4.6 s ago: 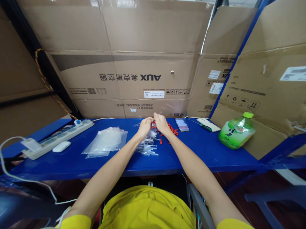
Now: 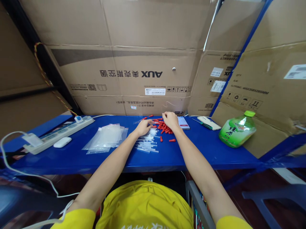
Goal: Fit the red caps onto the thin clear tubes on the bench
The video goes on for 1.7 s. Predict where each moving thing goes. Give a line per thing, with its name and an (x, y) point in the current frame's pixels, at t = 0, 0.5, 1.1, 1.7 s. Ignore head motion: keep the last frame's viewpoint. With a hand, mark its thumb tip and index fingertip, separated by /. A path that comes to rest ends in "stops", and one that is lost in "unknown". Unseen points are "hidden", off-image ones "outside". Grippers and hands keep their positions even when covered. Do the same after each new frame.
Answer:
red cap: hidden (152, 118) (138, 110) (154, 119)
left hand: (151, 126)/(154, 125) (150, 120)/(153, 119) (142, 110)/(141, 111) (154, 119)/(155, 121)
right hand: (163, 114)/(163, 118) (157, 115)/(158, 118) (149, 119)/(152, 118) (154, 112)/(155, 121)

